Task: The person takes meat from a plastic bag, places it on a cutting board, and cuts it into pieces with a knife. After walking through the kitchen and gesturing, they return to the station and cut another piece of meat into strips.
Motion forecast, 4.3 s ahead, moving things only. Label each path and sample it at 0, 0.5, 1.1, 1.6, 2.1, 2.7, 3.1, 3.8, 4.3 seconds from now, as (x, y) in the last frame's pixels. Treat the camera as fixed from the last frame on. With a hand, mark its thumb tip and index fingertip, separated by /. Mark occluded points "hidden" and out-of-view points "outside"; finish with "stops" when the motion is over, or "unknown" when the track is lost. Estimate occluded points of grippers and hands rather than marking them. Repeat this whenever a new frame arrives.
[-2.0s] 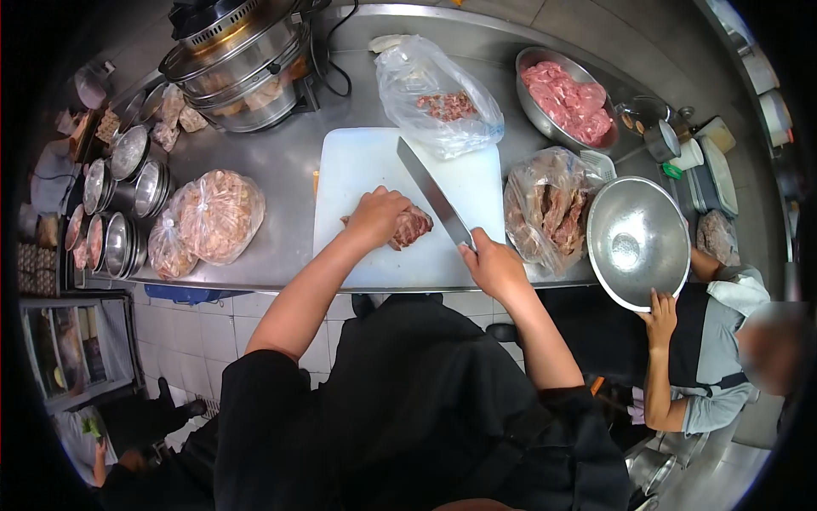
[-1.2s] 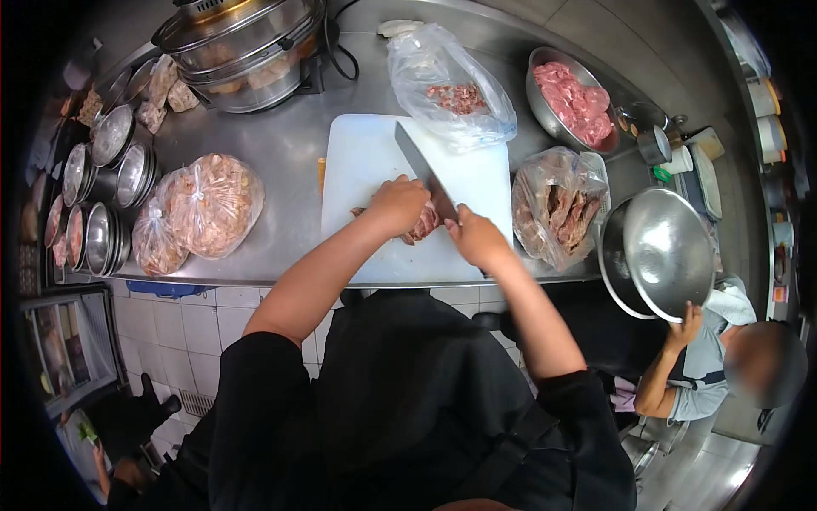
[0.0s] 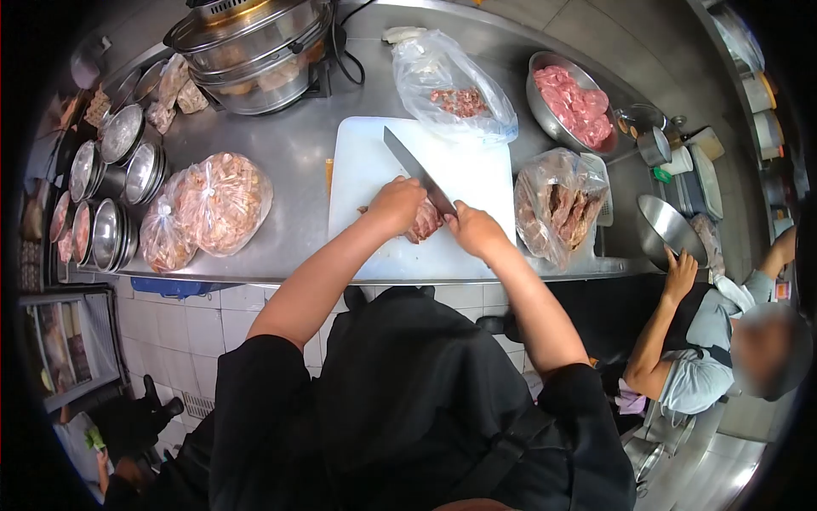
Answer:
large chunk of cooked meat: (423, 221) (421, 221) (414, 219) (417, 215) (416, 216) (420, 214) (423, 211) (423, 208) (420, 203)

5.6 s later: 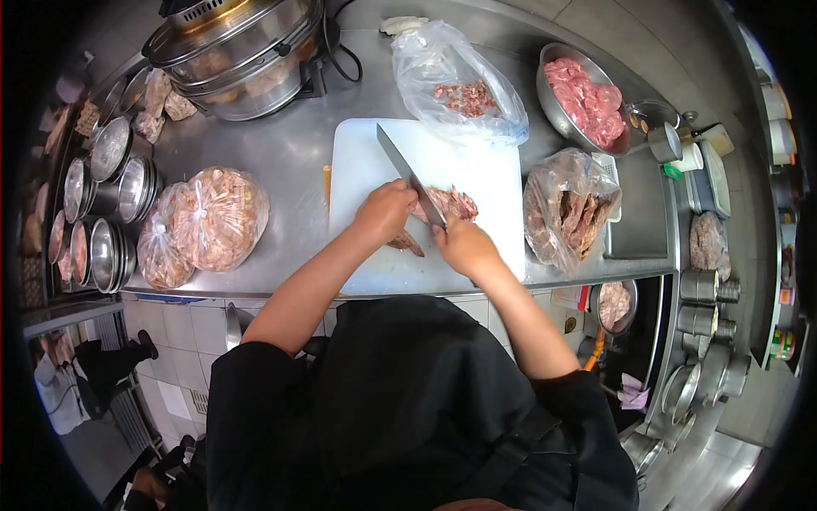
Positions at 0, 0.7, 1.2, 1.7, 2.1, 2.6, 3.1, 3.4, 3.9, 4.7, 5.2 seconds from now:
steel cleaver: (412, 179) (414, 178) (414, 184) (411, 173) (417, 200) (427, 204) (413, 206) (406, 201) (401, 202) (397, 187) (398, 185)
small narrow piece of cooked meat: (403, 241) (403, 241) (403, 241) (403, 241) (396, 240) (409, 230) (409, 230) (409, 230) (398, 231) (404, 221) (405, 222)
left hand: (408, 203)/(408, 204) (406, 204)/(406, 202) (405, 201)/(405, 200) (407, 202)/(406, 200) (379, 238)/(382, 226) (397, 222)/(398, 217) (397, 220)/(399, 216) (396, 221)/(398, 217) (388, 222)/(390, 213) (390, 215)/(391, 209) (393, 215)/(392, 210)
right hand: (439, 225)/(450, 223) (439, 222)/(447, 218) (441, 222)/(444, 217) (435, 214)/(442, 199) (448, 243)/(451, 235) (462, 252)/(469, 240) (449, 247)/(455, 240) (439, 241)/(447, 233) (429, 242)/(437, 238) (429, 229)/(436, 219) (430, 226)/(437, 218)

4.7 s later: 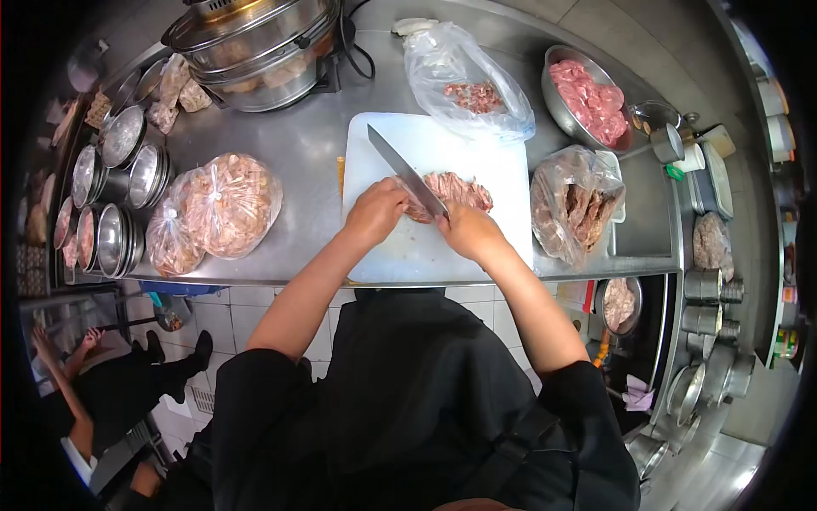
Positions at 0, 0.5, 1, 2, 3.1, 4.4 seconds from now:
steel cleaver: (410, 175) (411, 174) (414, 178) (405, 182) (558, 204) (520, 227)
large chunk of cooked meat: (458, 194) (458, 194) (458, 194) (458, 194) (445, 192) (423, 214)
left hand: (403, 202)/(404, 197) (405, 203)/(405, 198) (407, 203)/(407, 199) (400, 201)/(400, 197) (489, 223)/(505, 201) (440, 228)/(447, 201)
right hand: (441, 216)/(448, 208) (442, 213)/(448, 207) (442, 221)/(447, 219) (435, 221)/(444, 221) (552, 246)/(548, 249) (531, 270)/(529, 271)

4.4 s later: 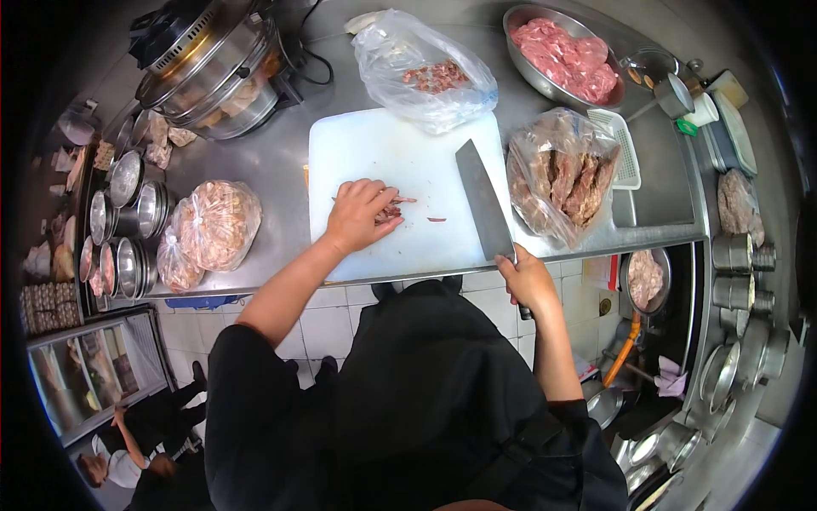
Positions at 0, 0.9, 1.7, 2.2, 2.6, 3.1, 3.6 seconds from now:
steel cleaver: (485, 207) (488, 210) (530, 196) (544, 211) (537, 214) (474, 214) (474, 213)
thin strip of meat: hidden hidden (485, 228) (496, 224) (416, 160) (397, 172) hidden
left hand: (397, 219)/(397, 192) (405, 152)/(401, 149) (433, 223)/(434, 215) (477, 228)/(486, 225) (409, 159)/(416, 148) (374, 165)/(377, 159) (391, 153)/(389, 152)
right hand: (500, 254)/(503, 255) (503, 258)/(507, 253) (532, 247)/(523, 251) (550, 258)/(534, 261) (542, 261)/(529, 265) (488, 261)/(492, 263) (486, 264)/(489, 258)

